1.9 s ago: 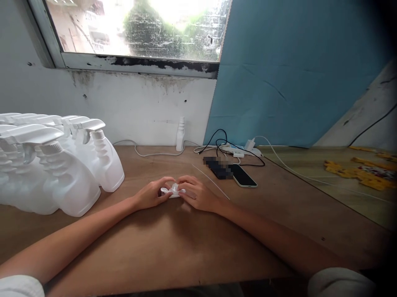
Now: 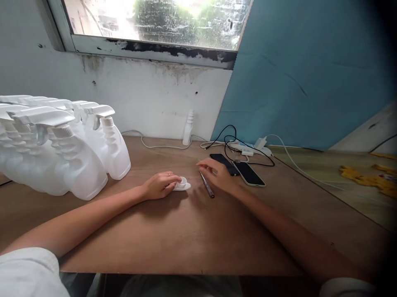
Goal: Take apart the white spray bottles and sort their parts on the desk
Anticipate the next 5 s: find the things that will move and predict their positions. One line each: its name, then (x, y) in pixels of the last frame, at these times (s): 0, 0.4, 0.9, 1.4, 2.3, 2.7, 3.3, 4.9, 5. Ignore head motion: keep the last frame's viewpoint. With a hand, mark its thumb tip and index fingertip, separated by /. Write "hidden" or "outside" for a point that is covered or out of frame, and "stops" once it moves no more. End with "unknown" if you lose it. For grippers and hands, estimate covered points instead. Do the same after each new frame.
white trigger spray head: (182, 185) (182, 184) (184, 185) (184, 185) (183, 185) (186, 190) (198, 193) outside outside
thin white dip tube: hidden (216, 177) (215, 146) (218, 157) (199, 152) (199, 145) (214, 163) (273, 115) (277, 116)
white plastic bottle body: (188, 130) (188, 130) (188, 130) (188, 130) (188, 130) (188, 130) (188, 130) (193, 156) (196, 157)
left hand: (176, 184)/(181, 184) (177, 185)/(182, 174) (177, 186)/(183, 180) (178, 186)/(184, 180) (180, 187)/(179, 185) (179, 184)/(182, 180) (192, 148)/(193, 139) (176, 170)/(179, 170) (176, 170)/(179, 170)
right hand: (202, 170)/(198, 168) (220, 184)/(228, 187) (205, 164)/(204, 163) (197, 173)/(193, 175) (184, 177)/(187, 181) (189, 177)/(192, 182) (204, 181)/(209, 185) outside/(350, 58) outside/(379, 58)

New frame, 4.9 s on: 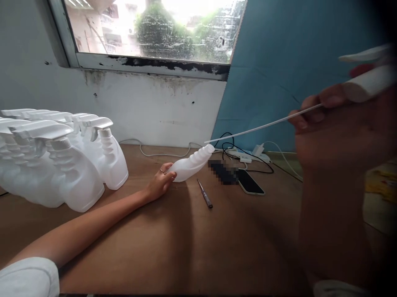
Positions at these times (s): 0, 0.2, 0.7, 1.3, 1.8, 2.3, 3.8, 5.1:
white trigger spray head: (374, 74) (396, 61) (387, 63) (339, 69) (210, 129) (202, 135) (199, 139) (198, 142)
white plastic bottle body: (189, 165) (192, 166) (191, 165) (195, 169) (193, 172) (197, 179) (192, 184) (191, 187)
left hand: (173, 179)/(176, 179) (174, 179)/(176, 179) (174, 180)/(176, 178) (175, 183)/(178, 182) (178, 190)/(178, 185) (181, 187)/(178, 182) (195, 134)/(196, 134) (194, 137)/(194, 138)
right hand: outside/(325, 78) outside/(350, 78) outside/(345, 81) (325, 91)/(297, 94) (210, 140)/(204, 137) (203, 147)/(196, 146) (198, 151)/(191, 149) (202, 150)/(189, 155)

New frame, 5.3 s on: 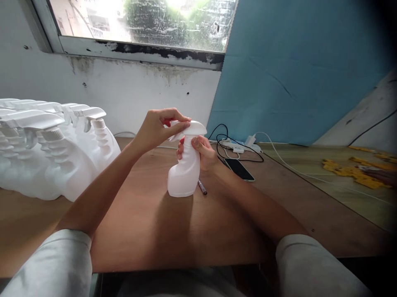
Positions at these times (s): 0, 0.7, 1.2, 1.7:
right hand: (194, 138)/(182, 143) (194, 139)/(183, 150) (193, 145)/(181, 150) (193, 147)/(178, 145)

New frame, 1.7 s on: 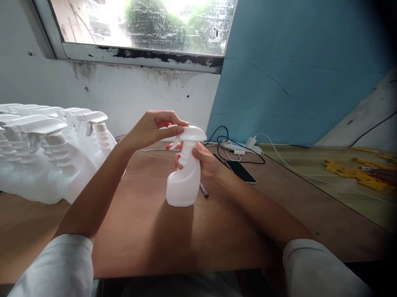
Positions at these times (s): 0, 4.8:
white trigger spray head: (192, 134) (63, 131)
white plastic bottle body: (184, 181) (87, 180)
right hand: (194, 149)/(180, 148) (162, 196)/(158, 192)

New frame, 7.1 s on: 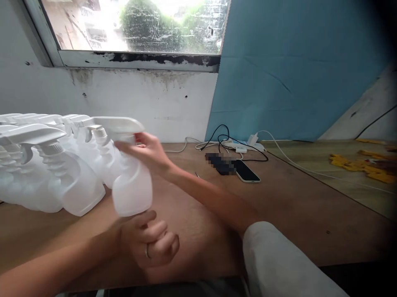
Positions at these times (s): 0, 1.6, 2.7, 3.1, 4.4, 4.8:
white trigger spray head: (121, 127) (174, 112) (316, 62) outside outside (338, 37)
thin white dip tube: hidden hidden hidden (307, 96) (318, 102) (264, 126)
white plastic bottle body: (131, 183) (171, 171) (180, 129) (178, 132) (181, 131) (183, 133)
left hand: (171, 244)/(171, 247) (169, 195)/(168, 182) (179, 142)/(176, 141) (179, 145)/(175, 144) (181, 145)/(177, 144) (183, 141)/(181, 141)
right hand: (104, 148)/(109, 145) (184, 122)/(168, 129) unknown

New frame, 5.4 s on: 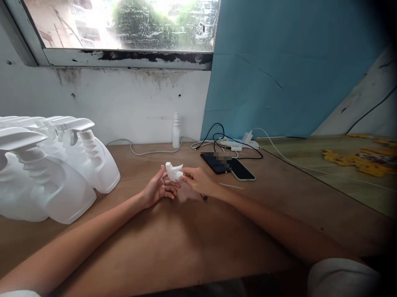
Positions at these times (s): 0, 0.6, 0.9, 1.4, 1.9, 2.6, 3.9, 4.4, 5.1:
white trigger spray head: (174, 172) (170, 185) (161, 191) (165, 192) (168, 196) (169, 194) (168, 195) (165, 192) (167, 190)
thin white dip tube: (225, 185) (228, 202) (222, 198) stops
small screwdriver: (203, 196) (203, 196) (198, 194) (195, 193) (188, 210) (180, 211) (195, 212) (190, 205) (191, 209)
left hand: (164, 165)/(177, 176) (168, 179)/(174, 176) (168, 170)/(168, 183) (167, 169)/(169, 185) (175, 174)/(170, 186) (174, 173)/(169, 186) (174, 175)/(168, 186) (171, 173)/(168, 184) (170, 173)/(169, 181)
right hand: (179, 176)/(179, 179) (194, 165)/(194, 162) (197, 185)/(190, 190) (183, 186)/(182, 184) (183, 197)/(182, 201) (176, 194)/(185, 200) (179, 193)/(186, 202) (177, 190)/(179, 193) (178, 192)/(178, 193)

